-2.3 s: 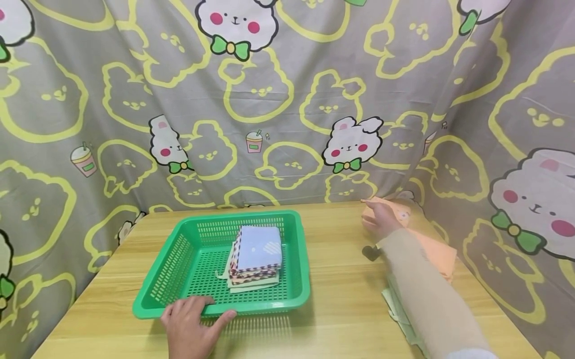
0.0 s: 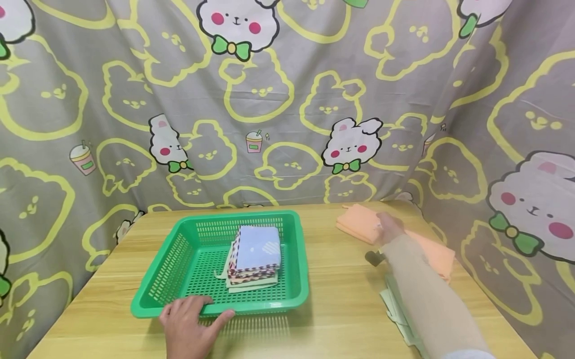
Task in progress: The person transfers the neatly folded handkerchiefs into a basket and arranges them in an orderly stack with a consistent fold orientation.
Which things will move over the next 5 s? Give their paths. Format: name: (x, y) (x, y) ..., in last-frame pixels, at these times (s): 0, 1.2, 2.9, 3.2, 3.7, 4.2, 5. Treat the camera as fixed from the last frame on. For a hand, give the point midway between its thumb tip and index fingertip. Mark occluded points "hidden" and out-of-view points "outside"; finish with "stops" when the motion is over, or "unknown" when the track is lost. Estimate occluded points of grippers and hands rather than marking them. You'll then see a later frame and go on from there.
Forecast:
orange folded handkerchief with white patch: (362, 222) (358, 221) hidden (354, 216) (351, 214) (347, 211) (342, 205)

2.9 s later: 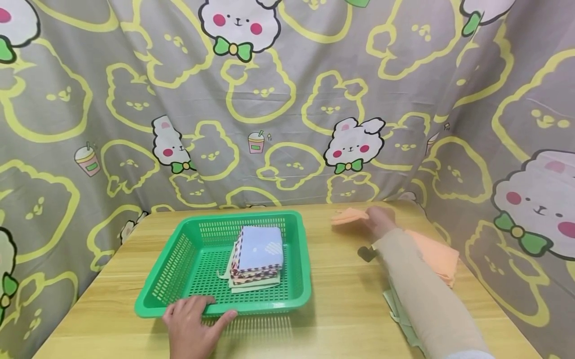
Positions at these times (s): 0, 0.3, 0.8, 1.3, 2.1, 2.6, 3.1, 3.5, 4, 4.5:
orange folded handkerchief with white patch: hidden (356, 216) (353, 214) (350, 211) (344, 205) (341, 202) (336, 198) (333, 197) (328, 195) (323, 193)

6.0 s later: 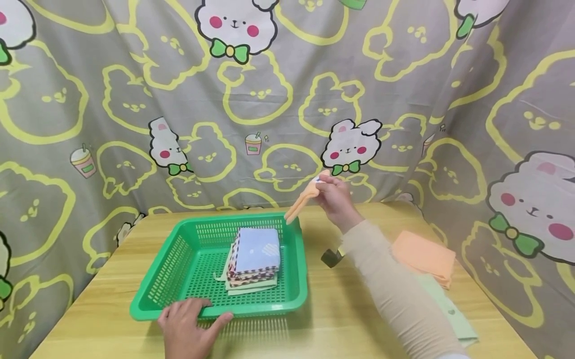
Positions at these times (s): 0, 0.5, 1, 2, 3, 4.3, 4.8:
orange folded handkerchief with white patch: (306, 194) (298, 198) (291, 202) (280, 210) (265, 219) (248, 241) (251, 246)
right hand: (315, 181) (308, 184) (300, 185) (289, 195) (269, 204) (255, 229) (261, 229)

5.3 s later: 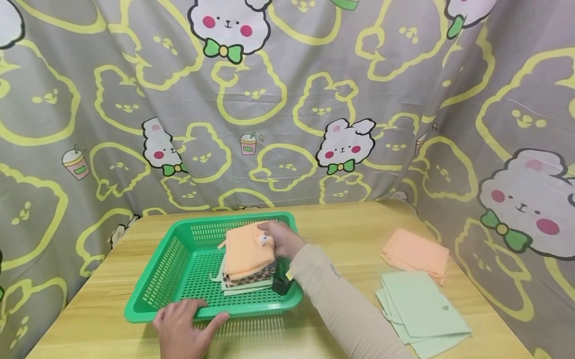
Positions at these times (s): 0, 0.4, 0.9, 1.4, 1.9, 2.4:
right hand: (261, 227) (261, 230) (262, 229) (259, 224) (281, 207) (329, 201)

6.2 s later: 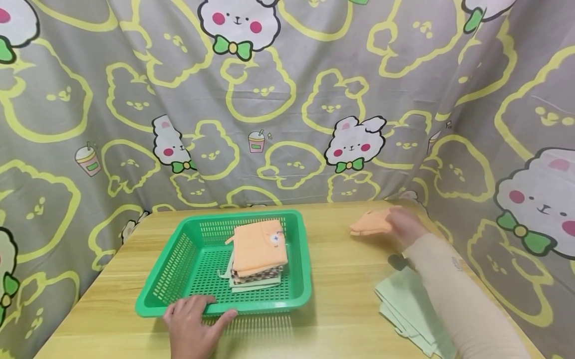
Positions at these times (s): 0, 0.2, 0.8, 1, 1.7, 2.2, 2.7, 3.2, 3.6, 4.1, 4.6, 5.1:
plain orange folded handkerchief: hidden (375, 221) (370, 215) (366, 211) (356, 205) (347, 202) (336, 200) (323, 199) (315, 201) (299, 202) (284, 205) (266, 211)

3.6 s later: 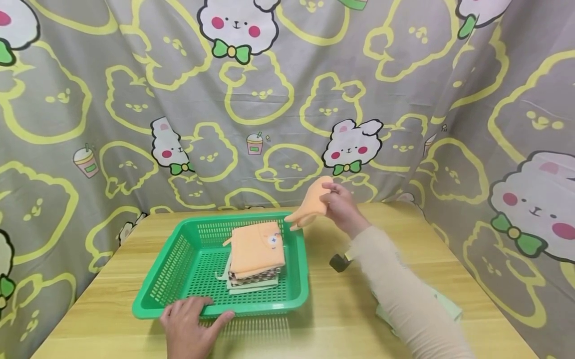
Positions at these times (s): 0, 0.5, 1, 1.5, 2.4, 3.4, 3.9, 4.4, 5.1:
plain orange folded handkerchief: (313, 202) (297, 204) (281, 207) (264, 213) (240, 217) (253, 236) (255, 239) stops
right hand: (321, 193) (304, 193) (288, 197) (273, 203) (249, 210) (268, 230) (268, 232) (270, 229) (303, 219)

